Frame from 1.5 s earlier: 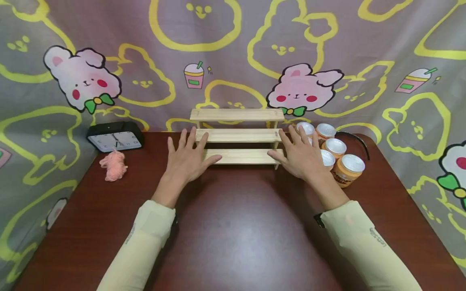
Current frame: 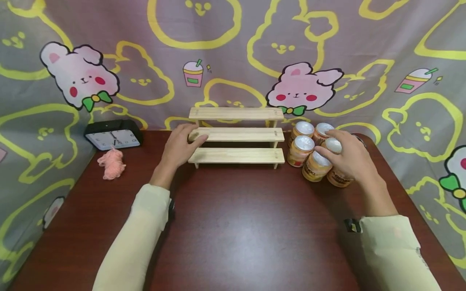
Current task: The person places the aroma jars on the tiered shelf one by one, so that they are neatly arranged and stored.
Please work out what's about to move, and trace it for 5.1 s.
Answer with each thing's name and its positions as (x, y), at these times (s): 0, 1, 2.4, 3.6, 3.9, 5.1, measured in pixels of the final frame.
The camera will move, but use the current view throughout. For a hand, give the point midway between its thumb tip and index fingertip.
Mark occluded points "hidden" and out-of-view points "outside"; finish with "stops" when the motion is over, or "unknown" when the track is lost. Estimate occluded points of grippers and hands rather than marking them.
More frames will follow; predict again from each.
orange aroma jar with silver lid: (340, 176) (344, 170) (352, 165) (332, 142) (321, 140) (283, 126)
right hand: (321, 142) (348, 158) (361, 154) (341, 130) (330, 129) (294, 114)

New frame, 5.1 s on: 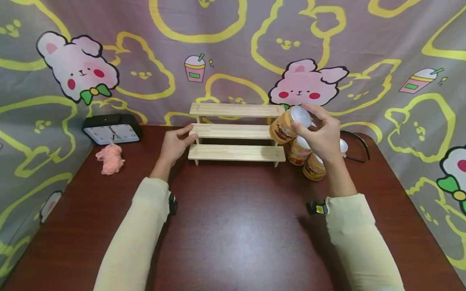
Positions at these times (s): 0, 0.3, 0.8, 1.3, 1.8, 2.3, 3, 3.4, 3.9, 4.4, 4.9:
orange aroma jar with silver lid: (288, 125) (281, 122) (267, 117) (251, 109) (236, 102) (225, 96) (219, 94) stops
right hand: (298, 113) (289, 110) (272, 106) (254, 95) (238, 88) (225, 82) (217, 78) (215, 79) (218, 79) (228, 83) (239, 89)

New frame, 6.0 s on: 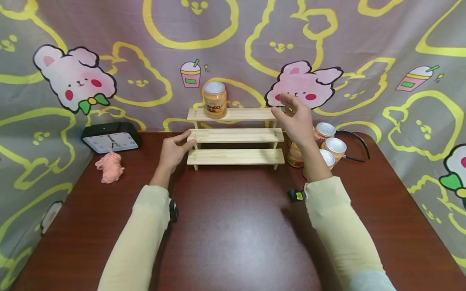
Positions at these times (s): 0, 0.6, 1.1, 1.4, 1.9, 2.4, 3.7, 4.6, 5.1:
orange aroma jar with silver lid: (333, 150) (333, 150) (333, 150) (333, 150) (333, 150) (332, 149) (332, 150) (340, 138) (338, 130)
right hand: (277, 101) (303, 108) (323, 112) (324, 118) (334, 127) (335, 137) (334, 145) (347, 128) (346, 120)

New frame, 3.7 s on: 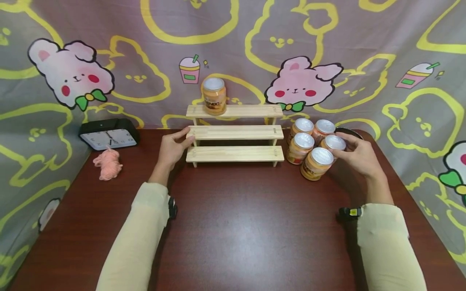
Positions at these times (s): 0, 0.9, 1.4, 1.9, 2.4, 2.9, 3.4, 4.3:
orange aroma jar with silver lid: (332, 147) (340, 135) (339, 127) (327, 118) (313, 113) (301, 107) (286, 104) (265, 98)
right hand: (334, 142) (347, 125) (346, 117) (335, 108) (320, 100) (306, 95) (290, 91) (266, 84)

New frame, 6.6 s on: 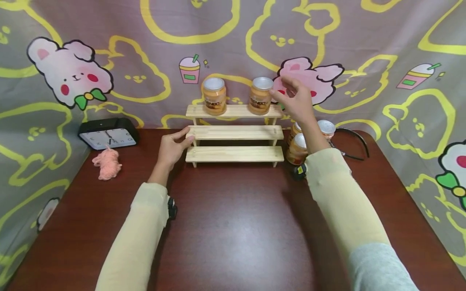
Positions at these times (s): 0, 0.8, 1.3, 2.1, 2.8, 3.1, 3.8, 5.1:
orange aroma jar with silver lid: (315, 164) (315, 164) (315, 164) (315, 164) (317, 163) (318, 162) (330, 149) (314, 133)
right hand: (276, 84) (307, 95) (320, 104) (318, 146) (320, 158) (320, 156) (336, 142) (319, 127)

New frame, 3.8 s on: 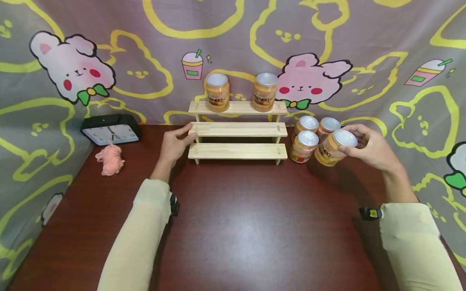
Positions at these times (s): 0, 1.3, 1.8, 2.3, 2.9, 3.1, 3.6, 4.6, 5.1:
orange aroma jar with silver lid: (335, 148) (320, 131) (304, 129) (292, 125) (274, 122) (270, 121) (258, 120) (234, 117) (229, 118)
right hand: (341, 141) (324, 125) (310, 119) (298, 113) (279, 108) (274, 107) (260, 107) (233, 106) (227, 106)

